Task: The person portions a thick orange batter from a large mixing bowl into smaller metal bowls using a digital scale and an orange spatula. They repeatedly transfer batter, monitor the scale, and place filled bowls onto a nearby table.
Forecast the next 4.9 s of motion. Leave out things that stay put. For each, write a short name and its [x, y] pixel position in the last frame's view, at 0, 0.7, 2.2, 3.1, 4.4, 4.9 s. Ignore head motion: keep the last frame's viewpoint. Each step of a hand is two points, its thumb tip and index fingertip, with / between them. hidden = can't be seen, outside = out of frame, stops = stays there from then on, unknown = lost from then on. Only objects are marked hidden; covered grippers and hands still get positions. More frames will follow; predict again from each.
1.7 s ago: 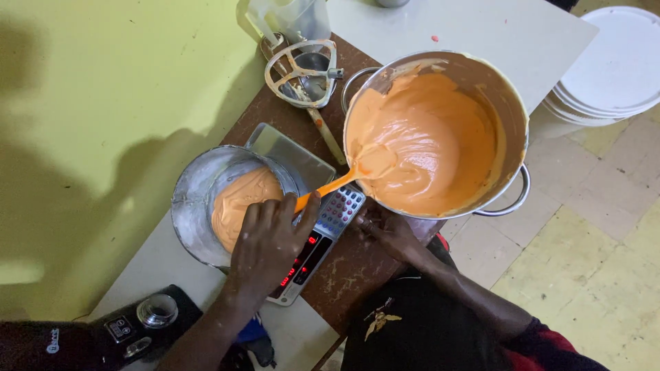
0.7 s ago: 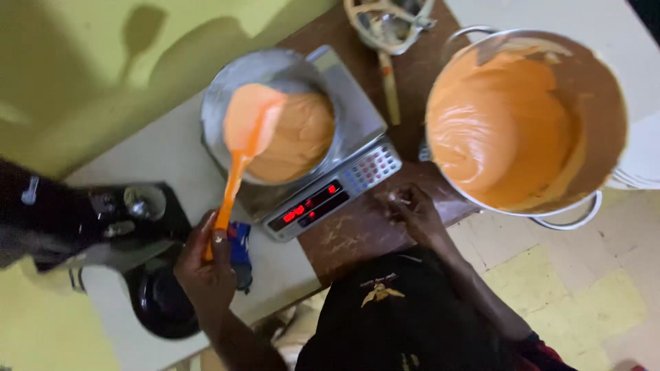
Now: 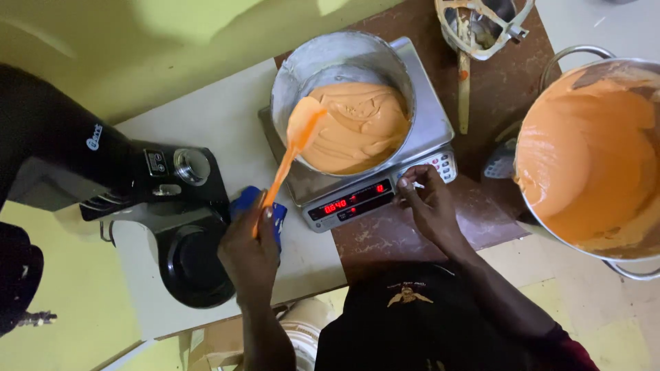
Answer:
orange spatula: [289, 157] [347, 136] [359, 131] [476, 162] [277, 145] [299, 151]
left hand: [267, 211]/[263, 195] [318, 173]/[322, 158] [326, 196]/[328, 179] [395, 171]/[435, 152] [229, 164]/[232, 160] [261, 154]/[263, 156]
right hand: [403, 180]/[406, 178] [395, 164]/[396, 162] [412, 186]/[418, 182] [437, 189]/[440, 186] [414, 132]/[425, 95] [415, 137]/[423, 99]

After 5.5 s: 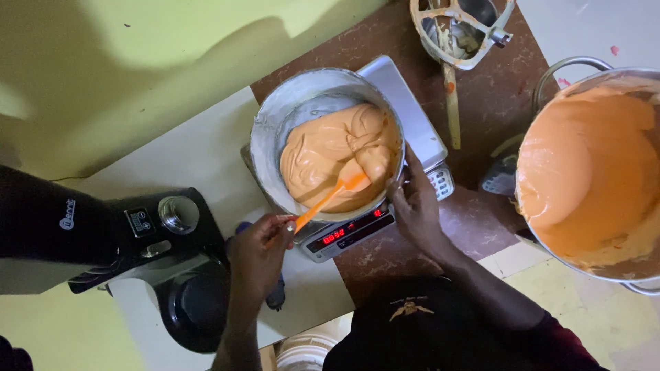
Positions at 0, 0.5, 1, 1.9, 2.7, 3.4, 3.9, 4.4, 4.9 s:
orange spatula: [330, 195] [326, 186] [330, 164] [497, 186] [490, 192] [269, 211] [255, 197] [281, 203] [310, 197]
left hand: [291, 222]/[294, 219] [298, 239]/[301, 231] [289, 238]/[289, 227] [433, 191]/[453, 179] [379, 222]/[414, 206] [232, 262]/[231, 248] [227, 242]/[226, 231] [244, 232]/[247, 225] [278, 225]/[277, 220]
right hand: [394, 177]/[407, 138] [403, 204]/[415, 167] [415, 215]/[421, 182] [456, 218]/[456, 196] [439, 220]/[439, 199] [405, 184]/[406, 173] [395, 163]/[403, 173] [396, 164]/[401, 174] [391, 178]/[393, 187]

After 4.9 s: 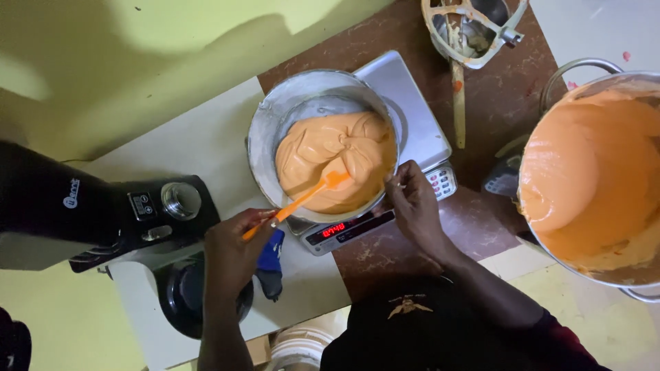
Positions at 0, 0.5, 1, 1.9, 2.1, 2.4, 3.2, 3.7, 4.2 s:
orange spatula: [310, 192] [316, 177] [288, 175] [290, 181] [314, 172] [470, 187] [509, 211] [470, 167] [284, 192]
left hand: [277, 217]/[276, 212] [283, 227]/[284, 218] [269, 239]/[264, 227] [265, 246]/[259, 233] [274, 242]/[267, 230] [385, 232]/[386, 212] [430, 240]/[458, 210] [364, 230]/[383, 205] [251, 250]/[250, 227]
right hand: [392, 176]/[393, 185] [397, 189]/[392, 195] [430, 191]/[422, 200] [429, 196]/[422, 205] [424, 198]/[420, 205] [432, 204]/[425, 213] [428, 212]/[424, 220] [409, 218]/[408, 228] [397, 189]/[397, 188]

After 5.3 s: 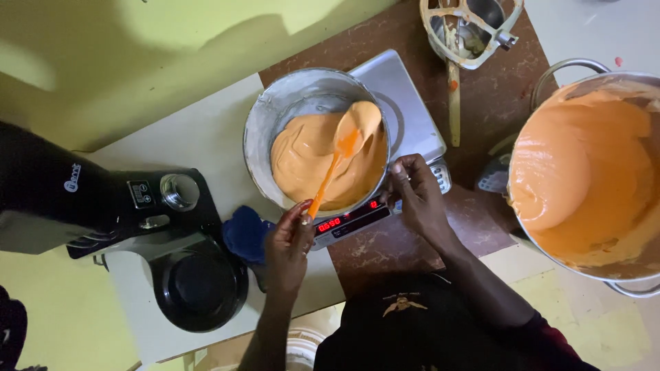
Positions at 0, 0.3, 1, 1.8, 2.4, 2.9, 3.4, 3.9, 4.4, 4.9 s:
orange spatula: [333, 165] [309, 156] [281, 166] [283, 164] [292, 165] [457, 158] [509, 183] [442, 185] [227, 226] [237, 210]
left hand: [307, 217]/[312, 202] [291, 230]/[291, 210] [270, 242]/[268, 222] [270, 245]/[266, 223] [273, 245]/[271, 222] [376, 238]/[375, 208] [427, 193]/[469, 187] [344, 235]/[379, 208] [258, 288]/[251, 273] [261, 268]/[260, 262]
right hand: [400, 165]/[393, 170] [429, 176]/[421, 179] [431, 183]/[427, 192] [432, 184]/[428, 193] [430, 184]/[425, 193] [421, 192]/[415, 197] [428, 194]/[416, 196] [409, 213]/[407, 222] [374, 192]/[388, 161] [392, 137]/[396, 106]

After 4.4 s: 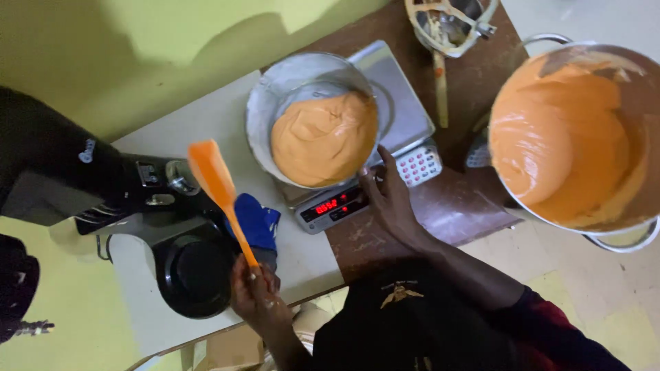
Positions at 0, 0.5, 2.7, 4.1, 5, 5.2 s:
orange spatula: [227, 206] [236, 193] [508, 139] outside outside outside
round metal cake pan: [312, 121] [316, 116] outside outside outside outside
left hand: [256, 266]/[249, 252] [259, 247]/[259, 243] [469, 198]/[479, 217] outside outside outside
right hand: [365, 169]/[379, 144] [381, 120]/[384, 93] outside outside outside outside

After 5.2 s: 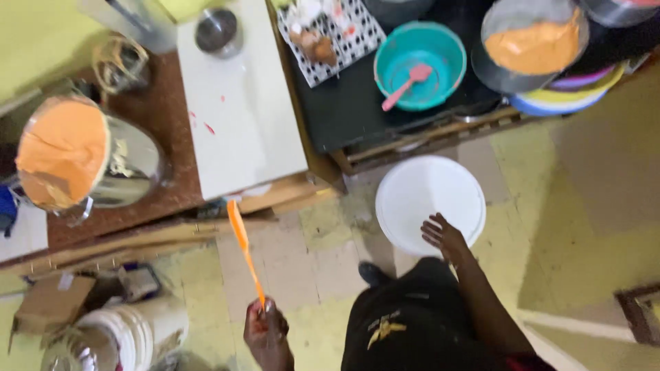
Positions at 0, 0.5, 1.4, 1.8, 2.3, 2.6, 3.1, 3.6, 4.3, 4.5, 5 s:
orange spatula: [246, 254] [245, 248] [270, 176] [236, 200] outside outside [1, 358] outside outside outside outside
round metal cake pan: [397, 8] [397, 8] hidden hidden [206, 237] [104, 275] outside outside outside stops
left hand: [269, 301]/[273, 305] [262, 279]/[263, 282] [266, 205]/[268, 215] [239, 236]/[243, 242] outside unknown
right hand: [437, 214]/[428, 217] [405, 128]/[398, 126] unknown

